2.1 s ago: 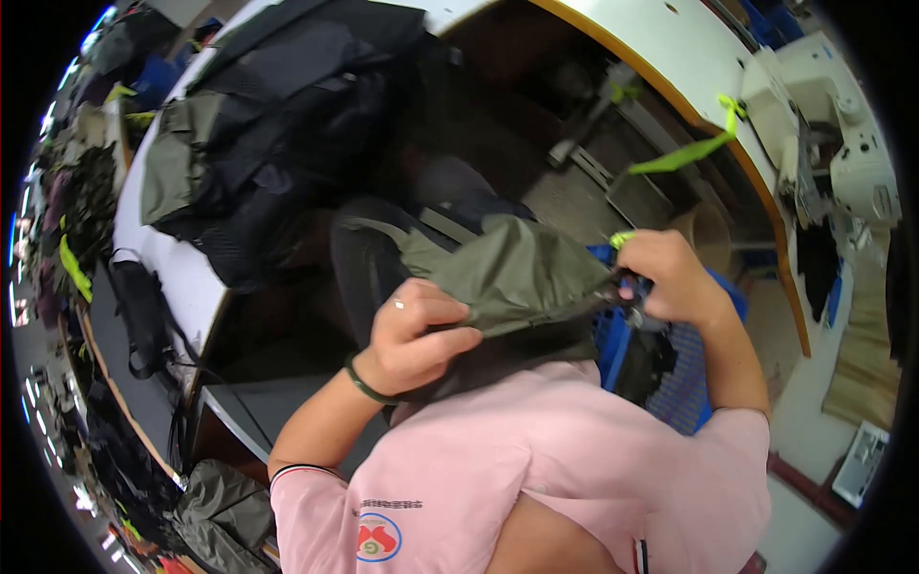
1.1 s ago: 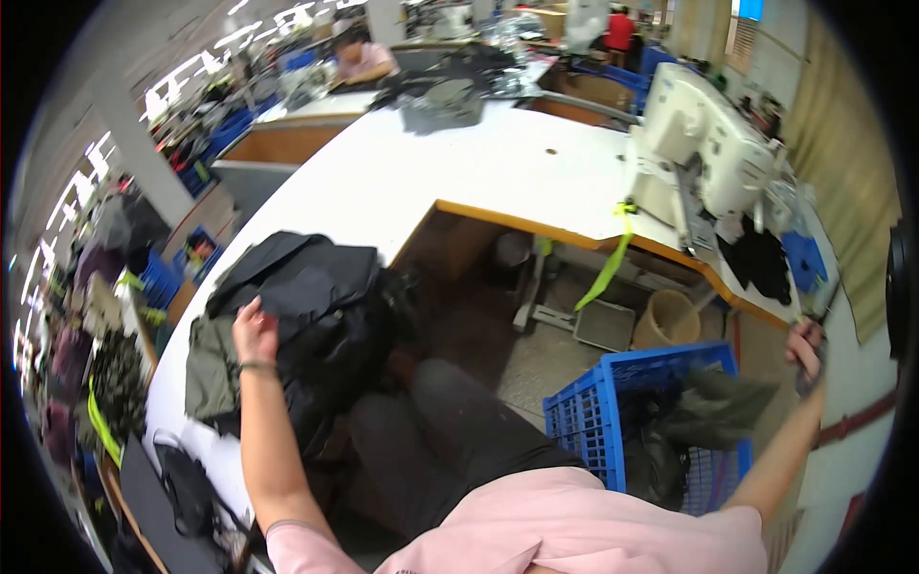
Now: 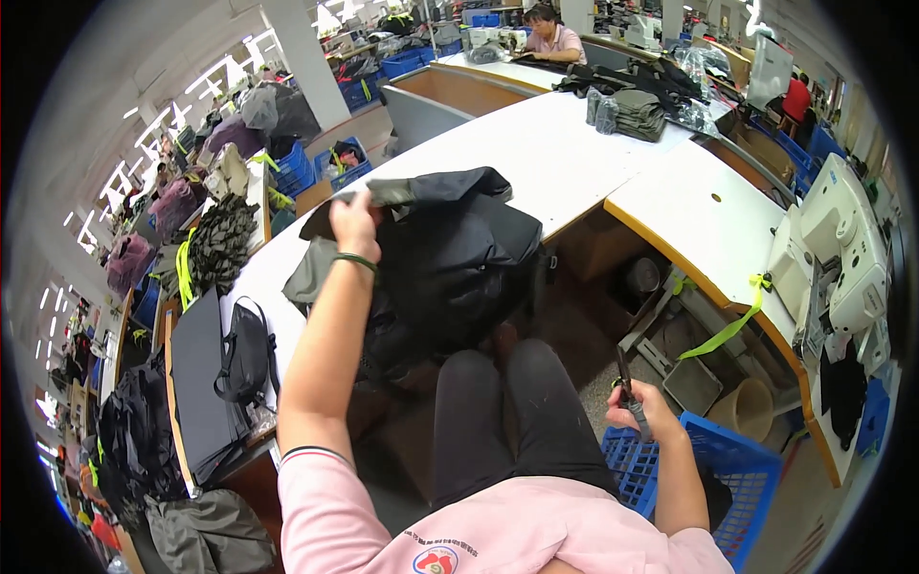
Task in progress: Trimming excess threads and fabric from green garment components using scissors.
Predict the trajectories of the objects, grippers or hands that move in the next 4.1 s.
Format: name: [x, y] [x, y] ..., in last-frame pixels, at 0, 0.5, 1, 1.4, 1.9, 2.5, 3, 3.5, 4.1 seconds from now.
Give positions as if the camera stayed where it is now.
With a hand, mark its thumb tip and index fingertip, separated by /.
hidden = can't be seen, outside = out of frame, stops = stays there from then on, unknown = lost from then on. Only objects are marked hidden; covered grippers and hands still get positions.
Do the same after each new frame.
large scissors with neon-tied handle: [629, 393] [663, 359] [629, 355] [629, 374] [614, 373] [692, 340] [628, 380] [635, 401] [671, 420]
olive green and black fabric piece: [438, 215] [398, 233] [457, 426] [455, 397] [496, 383] [515, 385] [530, 401] [555, 398] [570, 410]
left hand: [367, 186]/[364, 190] [152, 206]/[186, 150] [320, 350]/[337, 308] [304, 364]/[313, 312] [446, 387]/[443, 376] [524, 396]/[529, 388] [562, 434]/[571, 422] [559, 442]/[579, 438] [556, 446]/[577, 439]
right hand: [607, 419]/[614, 406] [628, 385]/[636, 378] [595, 391]/[600, 379] [574, 412]/[593, 382] [558, 410]/[577, 392] [632, 365]/[642, 357] [600, 425]/[609, 402] [619, 433]/[624, 401] [672, 433]/[685, 407]

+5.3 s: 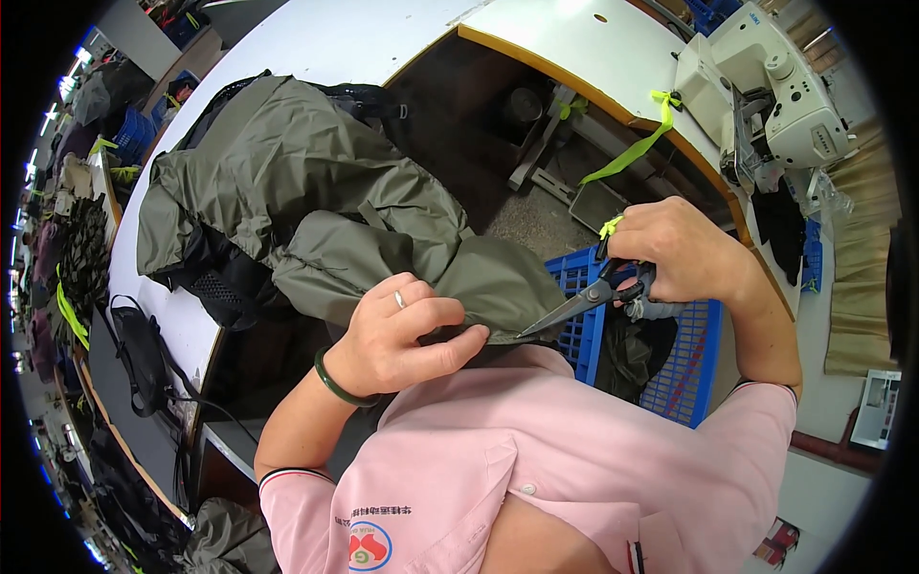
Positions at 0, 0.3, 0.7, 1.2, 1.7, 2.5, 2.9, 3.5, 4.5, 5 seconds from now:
large scissors with neon-tied handle: [597, 294] [600, 277] [569, 302] [585, 279] [580, 285] [563, 280] [529, 209] [551, 229] [541, 234] [545, 193]
left hand: [457, 340]/[478, 334] [460, 329]/[481, 318] [448, 321]/[446, 317] [453, 333]/[447, 328] [460, 332]/[452, 330] [471, 316]/[463, 304] [476, 325]/[475, 298] [483, 298]/[478, 276] [495, 292]/[480, 278] [492, 295]/[476, 281]
right hand: [639, 275]/[633, 261] [579, 331]/[586, 274] [553, 327]/[555, 296] [618, 265]/[628, 239] [621, 276]/[620, 250] [557, 311]/[564, 264] [525, 276]/[532, 254] [536, 258]/[535, 232] [583, 222]/[576, 196] [560, 227]/[568, 190]

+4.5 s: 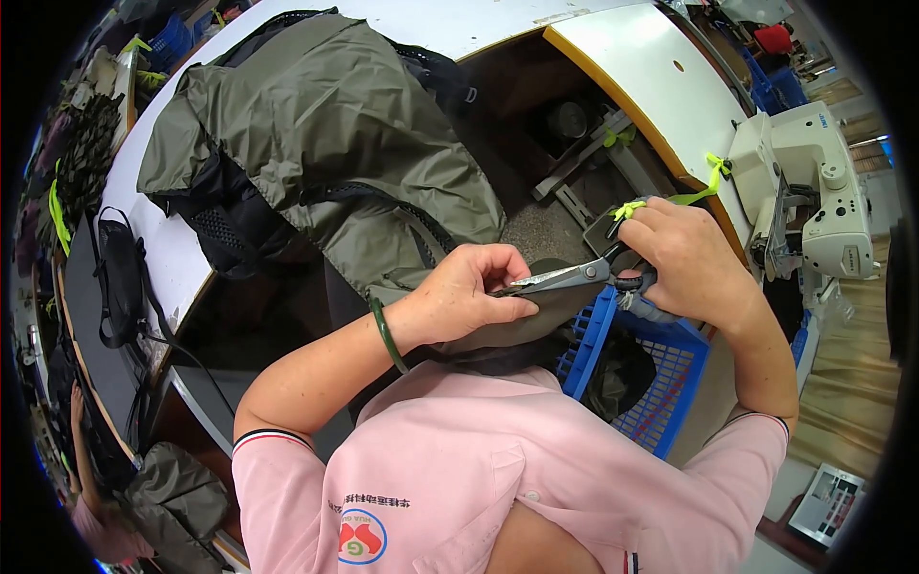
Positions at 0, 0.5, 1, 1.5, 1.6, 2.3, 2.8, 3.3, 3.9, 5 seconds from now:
large scissors with neon-tied handle: [595, 271] [615, 235] [614, 276] [630, 302] [630, 303] [628, 311] [595, 316] [579, 323] [582, 320] [562, 312]
olive green and black fabric piece: [517, 313] [533, 305] [504, 310] [517, 309] [517, 310] [527, 322] [510, 302] [502, 306] [504, 310] [502, 338]
left hand: [534, 316]/[523, 297] [530, 318]/[518, 299] [461, 295]/[457, 281] [461, 318]/[455, 310] [466, 322]/[457, 315] [476, 344]/[481, 339] [462, 348]/[473, 358] [463, 353]/[468, 366] [469, 357]/[469, 366] [478, 359]/[482, 335]
right hand: [636, 272]/[641, 247] [618, 272]/[637, 239] [596, 305]/[605, 280] [606, 318]/[619, 291] [607, 318]/[620, 291] [606, 329]/[622, 301] [633, 298]/[644, 289] [611, 308]/[622, 295] [610, 313]/[621, 295] [599, 306]/[607, 290]

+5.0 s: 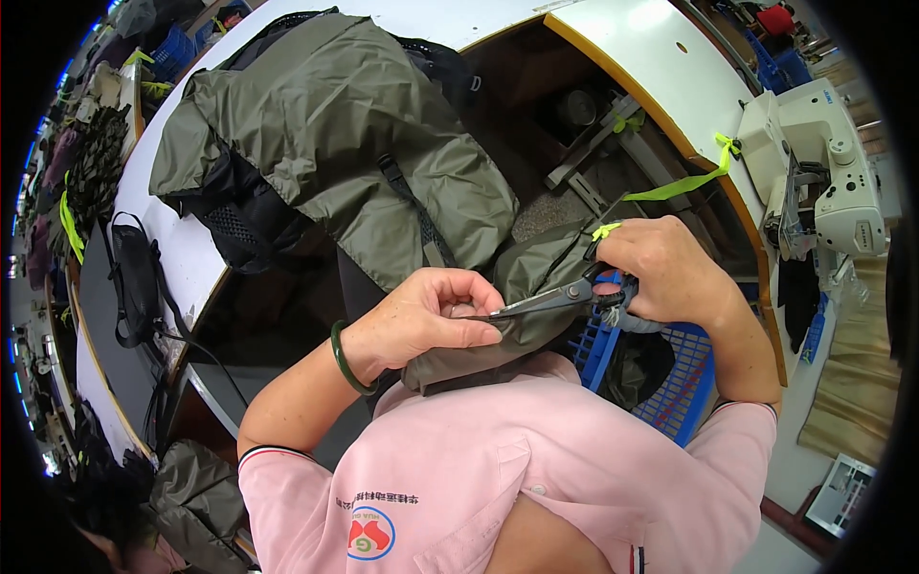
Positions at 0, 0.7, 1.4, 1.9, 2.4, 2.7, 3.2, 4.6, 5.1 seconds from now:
large scissors with neon-tied handle: [577, 293] [572, 230] [571, 256] [585, 250] [608, 246] [557, 257] [573, 262] [589, 279] [731, 285]
olive green and black fabric piece: [517, 319] [500, 304] [515, 306] [515, 308] [520, 299] [503, 314] [492, 318] [512, 291] [585, 281]
left hand: [493, 340]/[498, 317] [484, 317]/[477, 286] [494, 315]/[491, 275] [500, 317]/[484, 276] [494, 308]/[484, 273] [491, 306]/[485, 271] [481, 310]/[456, 286] [458, 336]/[440, 342] [322, 140]/[285, 128]
right hand: [614, 285]/[621, 269] [550, 292]/[558, 267] [607, 245]/[620, 226] [575, 273]/[585, 238] [582, 258]/[595, 237] [549, 281]/[554, 259] [549, 289]/[556, 257] [614, 267]/[624, 249] [688, 309]/[711, 264]

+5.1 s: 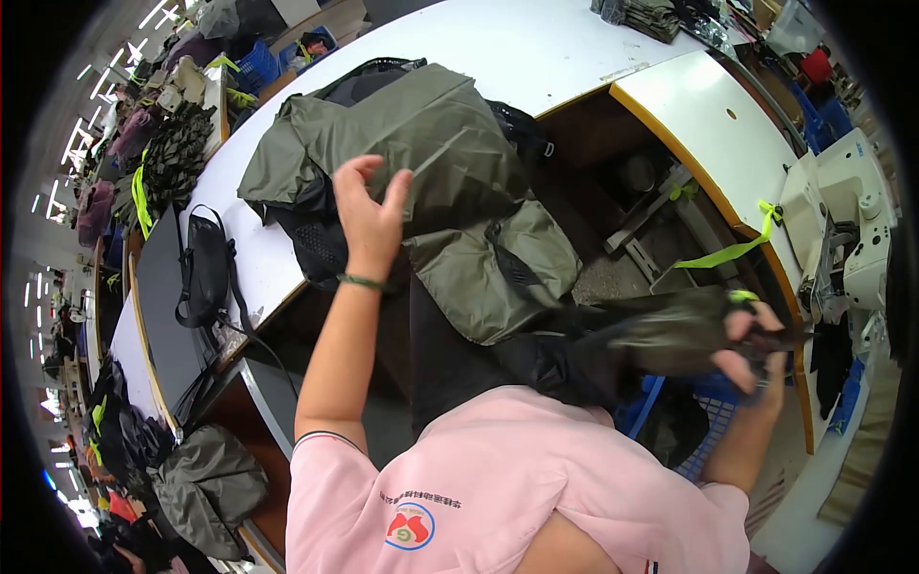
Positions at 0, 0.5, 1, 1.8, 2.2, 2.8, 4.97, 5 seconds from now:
large scissors with neon-tied handle: [758, 344] [846, 480] [662, 305] [590, 336] [596, 310] [604, 276] [647, 314] [649, 318]
olive green and black fabric piece: [632, 342] [744, 454] [665, 428] stops
olive green fabric piece with straps: [452, 208] [466, 222] [509, 291] [472, 296] [514, 323] [521, 325] [515, 289] [517, 290]
left hand: [415, 184]/[383, 167] [401, 161]/[387, 151] [457, 343]/[477, 337] [513, 371]/[516, 330] [517, 340]/[516, 339] [510, 351]/[516, 328] [513, 351]/[547, 337] [512, 355]/[547, 340]
right hand: [718, 367]/[741, 325] [845, 466]/[850, 459] [641, 318]/[659, 292] [572, 348]/[575, 323] [580, 337]/[583, 323] [581, 321]/[585, 305] [669, 311]/[675, 298] [672, 316]/[677, 301]

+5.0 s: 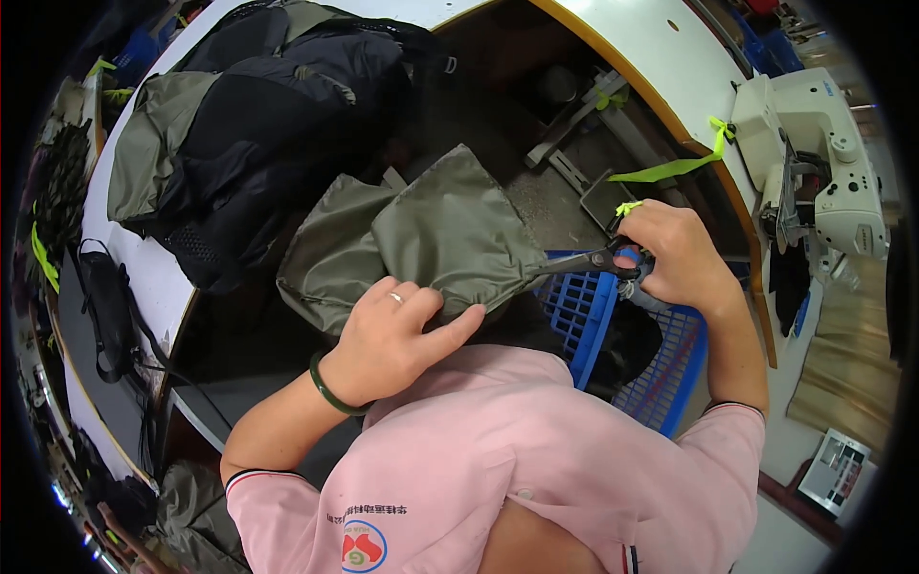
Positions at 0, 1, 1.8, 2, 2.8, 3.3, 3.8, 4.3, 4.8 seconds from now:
large scissors with neon-tied handle: [600, 260] [584, 236] [582, 280] [581, 276] [519, 297] [520, 305] [521, 298] [524, 299] [533, 277]
olive green fabric piece with straps: [431, 244] [454, 278] [456, 278] [463, 292] [454, 280] [459, 281] [459, 278] stops
left hand: [440, 332]/[479, 310] [408, 282]/[401, 267] [391, 341]/[384, 342] [403, 336]/[396, 332] [425, 344]/[434, 335] [430, 347]/[438, 338] [430, 342]/[441, 332] [430, 341]/[440, 334] [450, 329]/[458, 318]
right hand: [628, 255]/[635, 240] [553, 259]/[552, 226] [566, 301]/[565, 277] [564, 297]/[566, 269] [558, 285]/[555, 271] [559, 296]/[560, 283] [558, 294]/[562, 279] [559, 301]/[569, 279] [505, 317]/[513, 280]

